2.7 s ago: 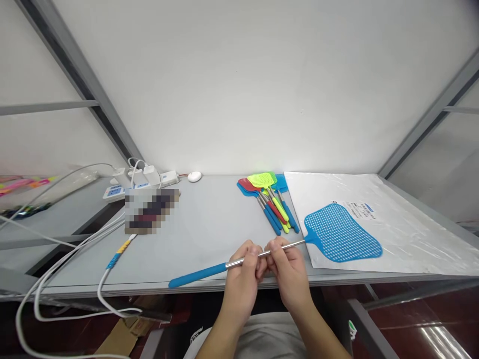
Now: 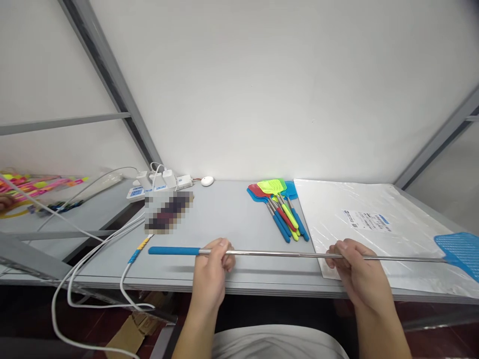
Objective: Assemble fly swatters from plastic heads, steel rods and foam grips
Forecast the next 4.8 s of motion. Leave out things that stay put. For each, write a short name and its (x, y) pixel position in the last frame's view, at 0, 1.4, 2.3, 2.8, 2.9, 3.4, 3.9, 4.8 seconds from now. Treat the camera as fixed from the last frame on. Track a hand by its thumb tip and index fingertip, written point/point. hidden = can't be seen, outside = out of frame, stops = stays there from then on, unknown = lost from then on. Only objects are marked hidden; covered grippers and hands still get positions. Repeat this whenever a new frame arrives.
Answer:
blue telescopic fly swatter: (322, 255) (331, 249) (305, 252) (284, 252) (282, 251) (343, 269) (351, 257) (354, 267)
left hand: (227, 240)/(221, 265) (220, 238)/(216, 263) (237, 236)/(236, 262) (209, 233)/(205, 256) (210, 232)/(208, 256) (281, 251)/(287, 274) (212, 235)/(221, 245) (237, 243)/(254, 258)
right hand: (335, 243)/(346, 268) (308, 234)/(312, 257) (288, 237)/(291, 261) (310, 239)/(315, 263) (317, 238)/(323, 263) (303, 247)/(304, 272) (308, 239)/(308, 261) (274, 245)/(282, 270)

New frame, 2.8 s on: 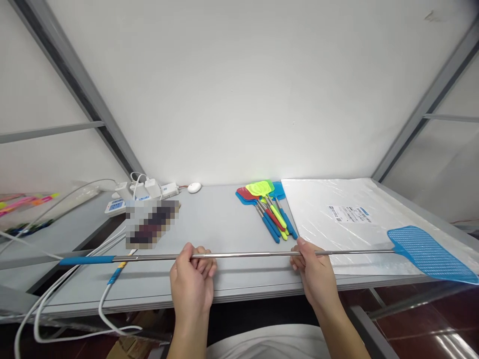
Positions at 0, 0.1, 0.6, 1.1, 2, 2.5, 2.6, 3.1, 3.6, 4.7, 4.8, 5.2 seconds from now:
blue telescopic fly swatter: (273, 253) (271, 253) (328, 264) (335, 252) (337, 262) (320, 254) (319, 254) (312, 245) (325, 255) (315, 253) (320, 265) (290, 253)
left hand: (196, 242)/(193, 267) (197, 242)/(196, 267) (269, 253)/(278, 276) (199, 245)/(209, 254) (226, 250)/(243, 264) (196, 245)/(206, 257) (191, 245)/(203, 257) (195, 254)/(211, 266) (219, 249)/(238, 263) (205, 249)/(223, 259) (215, 248)/(235, 258) (200, 249)/(220, 256)
right hand: (297, 239)/(304, 261) (304, 236)/(311, 260) (291, 247)/(294, 271) (295, 238)/(298, 260) (263, 248)/(272, 272) unknown

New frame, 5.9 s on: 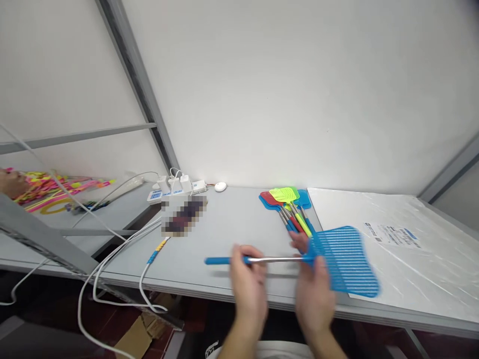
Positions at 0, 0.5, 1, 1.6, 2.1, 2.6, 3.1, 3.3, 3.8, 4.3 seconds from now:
blue telescopic fly swatter: (298, 259) (306, 252) (310, 259) (339, 243) (296, 223) (309, 205) (301, 204) (297, 203) (277, 204) (241, 210)
bunch of colorful fly swatters: (289, 211) (289, 211) (289, 211) (289, 211) (289, 211) (289, 211) (289, 211) (290, 211) (274, 208) (234, 216)
left hand: (231, 247)/(250, 260) (222, 241)/(232, 244) (229, 239)/(240, 252) (285, 254)/(294, 270) (295, 259)/(299, 248) (308, 258)/(316, 270) (303, 258)/(304, 248) (304, 260)/(305, 250) (305, 264)/(306, 254) (269, 233)/(271, 223)
right hand: (328, 255)/(308, 240) (326, 249)/(310, 230) (324, 254)/(301, 237) (338, 244)/(307, 230) (292, 244)/(284, 245) (314, 223)/(306, 216) (299, 210)/(302, 209) (293, 206)/(301, 207) (272, 217)/(281, 205) (246, 222)/(245, 207)

